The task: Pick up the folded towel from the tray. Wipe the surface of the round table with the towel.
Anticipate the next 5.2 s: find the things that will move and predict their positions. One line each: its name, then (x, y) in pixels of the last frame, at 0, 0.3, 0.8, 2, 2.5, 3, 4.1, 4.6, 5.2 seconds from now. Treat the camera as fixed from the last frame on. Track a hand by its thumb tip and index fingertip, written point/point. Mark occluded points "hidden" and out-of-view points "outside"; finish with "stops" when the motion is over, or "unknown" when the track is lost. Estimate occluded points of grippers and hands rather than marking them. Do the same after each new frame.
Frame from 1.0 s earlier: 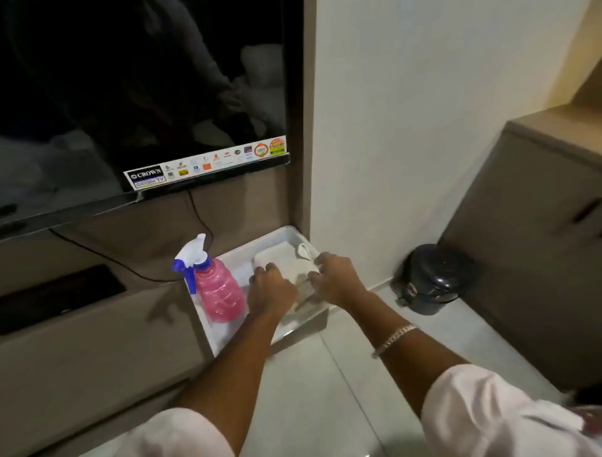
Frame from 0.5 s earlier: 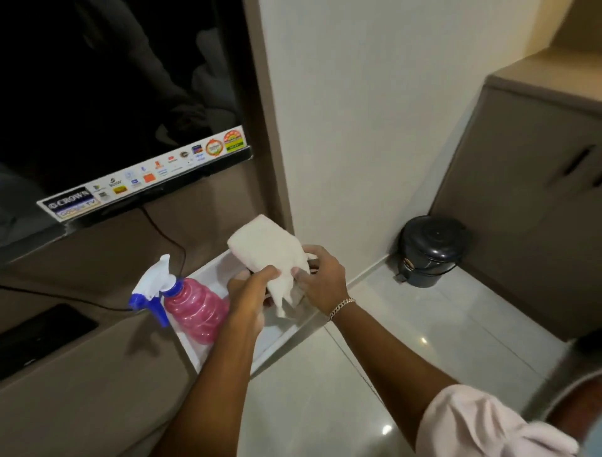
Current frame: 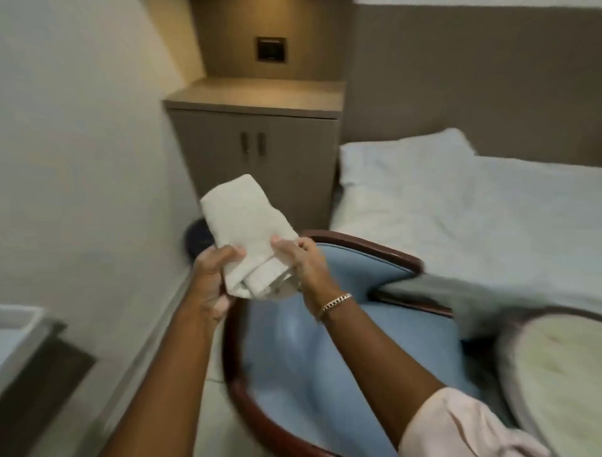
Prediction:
white folded towel: (249, 236) (473, 298) outside outside outside (597, 440) (539, 338) (573, 447) (502, 391)
left hand: (246, 256)/(253, 239) (468, 304)/(463, 296) outside/(583, 368) (566, 363)/(543, 335) (573, 378)/(552, 347) (568, 383)/(550, 365) (545, 328)/(527, 307) (582, 444)/(558, 408) (447, 362)/(430, 340)
right hand: (268, 243)/(274, 246) (493, 306)/(499, 302) outside outside outside (577, 429)/(583, 411) outside/(593, 431) outside (501, 418)/(489, 383)

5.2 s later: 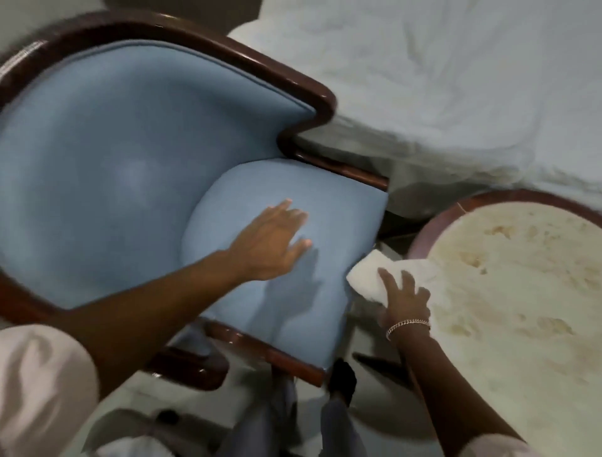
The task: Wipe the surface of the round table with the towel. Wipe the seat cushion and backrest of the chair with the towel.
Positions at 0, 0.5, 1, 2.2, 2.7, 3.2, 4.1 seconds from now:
white folded towel: (390, 280) (322, 304) (331, 241) (230, 308) (105, 208) (103, 197) outside
left hand: (305, 241)/(302, 212) (191, 316)/(156, 291) (181, 315)/(155, 278) (180, 327)/(166, 283) (21, 162)/(29, 124) (6, 176)/(4, 124) outside
right hand: (374, 305)/(383, 269) (308, 318)/(322, 290) (318, 251)/(333, 226) (218, 311)/(216, 289) (86, 207)/(117, 184) (87, 189)/(119, 174) outside

